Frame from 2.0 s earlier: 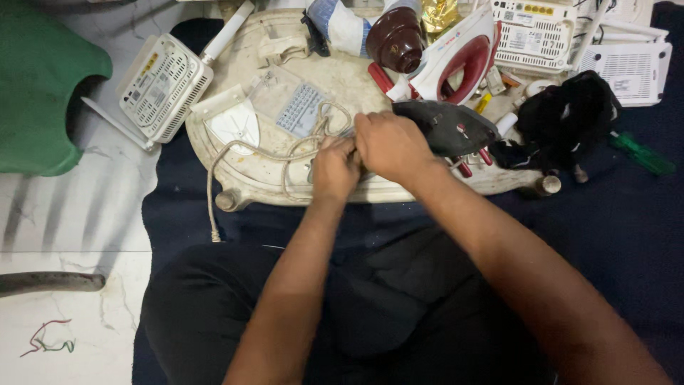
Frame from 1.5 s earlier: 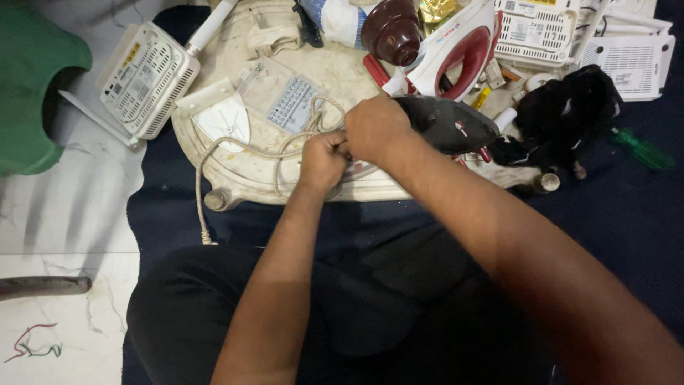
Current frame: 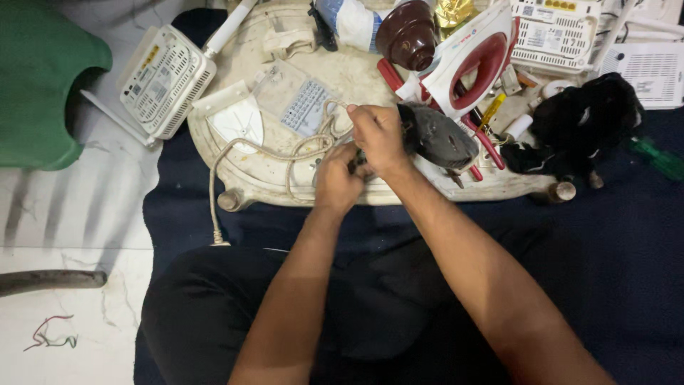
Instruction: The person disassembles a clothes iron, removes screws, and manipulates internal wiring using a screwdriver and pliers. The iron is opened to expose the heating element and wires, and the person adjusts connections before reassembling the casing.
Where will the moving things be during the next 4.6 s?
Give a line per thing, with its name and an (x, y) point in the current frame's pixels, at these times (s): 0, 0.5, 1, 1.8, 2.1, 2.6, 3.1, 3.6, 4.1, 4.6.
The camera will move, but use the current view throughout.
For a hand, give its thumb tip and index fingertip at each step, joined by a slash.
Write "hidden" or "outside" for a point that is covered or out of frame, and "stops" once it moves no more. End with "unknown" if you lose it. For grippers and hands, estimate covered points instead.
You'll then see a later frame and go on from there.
green-handled screwdriver: (360, 160) (371, 160) hidden hidden hidden hidden (369, 152) (362, 147) (356, 142) (349, 137)
black iron inner cover: (440, 137) (441, 140) (425, 157) (437, 151) (447, 161) stops
left hand: (368, 166)/(361, 149) (373, 171)/(370, 158) (369, 171)/(371, 160) (371, 211)/(354, 156) (367, 208)/(353, 154) (371, 202)/(355, 153) (372, 203)/(354, 152) (372, 203)/(353, 156) (360, 147)/(361, 128) (363, 144)/(353, 123)
right hand: (351, 109)/(362, 135) (354, 119)/(377, 136) (375, 116)/(376, 149) (361, 129)/(383, 151) (377, 115)/(395, 145) (388, 100)/(396, 134) (380, 95)/(387, 130) (356, 109)/(366, 140) (364, 121)/(380, 125) (358, 140)/(352, 115)

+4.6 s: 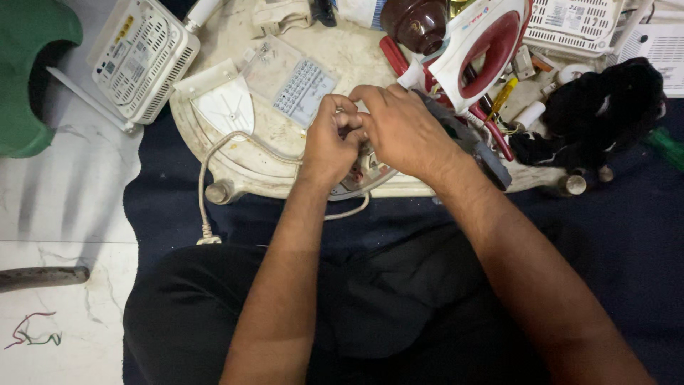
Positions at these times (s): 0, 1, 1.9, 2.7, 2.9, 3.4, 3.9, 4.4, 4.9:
green-handled screwdriver: (353, 120) (371, 121) (367, 124) (418, 91) (420, 90) (448, 81) (445, 88) (441, 155) (439, 153)
grey metal iron soleplate with wiring: (364, 171) (364, 171) (364, 171) (383, 136) (384, 137) (381, 144) (376, 143) stops
black iron inner cover: (476, 148) (476, 148) (476, 148) (476, 148) (476, 148) (505, 107) (506, 116) (493, 117) (493, 117)
left hand: (367, 128)/(357, 105) (368, 136)/(366, 128) (368, 136)/(364, 127) (370, 159)/(367, 127) (374, 157)/(372, 123) (377, 172)/(382, 126) (381, 171)/(378, 128) stops
right hand: (363, 123)/(357, 97) (373, 126)/(364, 115) (368, 121)/(365, 105) (422, 79)/(425, 58) (422, 79)/(421, 61) (459, 64)/(459, 50) (452, 68)/(448, 56) (420, 151)/(416, 134) (414, 154)/(419, 139)

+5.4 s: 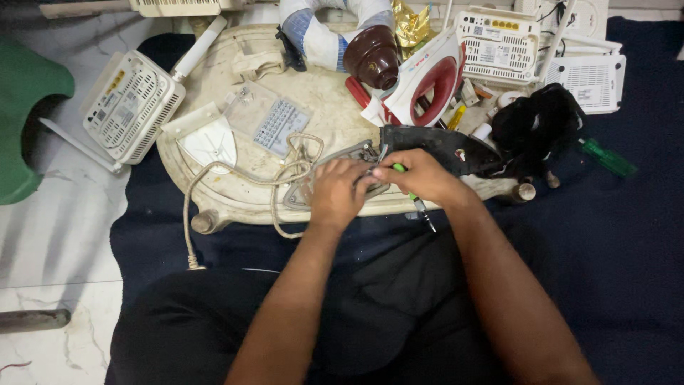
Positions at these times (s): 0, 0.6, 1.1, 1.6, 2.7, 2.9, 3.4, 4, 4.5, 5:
green-handled screwdriver: (411, 192) (398, 167) (391, 169) hidden (368, 174) (364, 177) (356, 182) (372, 168) (384, 157) (416, 164)
small black iron part: hidden (364, 165) (362, 163) (362, 163) (349, 163) (349, 160) (344, 166) hidden hidden (344, 126)
left hand: (375, 178)/(370, 164) (364, 170)/(362, 159) (357, 167)/(360, 169) (354, 162)/(362, 173) (345, 165)/(350, 163) (345, 161)/(346, 158) (334, 164)/(324, 156) (314, 149)/(320, 162) (327, 148)/(326, 148) (345, 137)/(326, 95)
right hand: (378, 175)/(379, 179) (372, 169)/(372, 162) (370, 166)/(368, 158) (370, 162)/(367, 157) (351, 171)/(358, 165) (350, 168)/(357, 164) (346, 176)/(346, 160) (354, 161)/(351, 156) (367, 144)/(374, 121) (412, 119)/(407, 113)

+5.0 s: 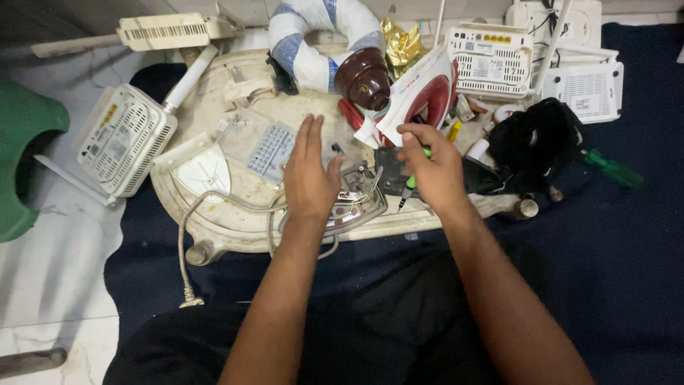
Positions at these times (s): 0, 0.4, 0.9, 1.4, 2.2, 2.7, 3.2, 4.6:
green-handled screwdriver: (411, 181) (406, 172) (419, 156) (403, 171) (413, 165) (410, 164) (402, 163) (371, 178)
grey metal iron soleplate with wiring: (348, 203) (344, 191) (346, 207) (343, 205) (342, 200) (343, 199) (345, 199) (334, 206)
small black iron part: (336, 148) (331, 119) stops
left hand: (338, 156)/(318, 116) (374, 209)/(374, 205) (348, 210)/(347, 179) (357, 212)/(350, 187) (354, 212)/(358, 187) (365, 217)/(358, 182) (351, 203)/(352, 185) (369, 183)/(362, 169)
right hand: (405, 135)/(400, 129) (423, 123)/(402, 139) (400, 168)/(412, 152) (389, 184)/(396, 172) (396, 175)/(403, 167) (392, 175)/(399, 166) (387, 173)/(394, 159) (373, 193)/(358, 163)

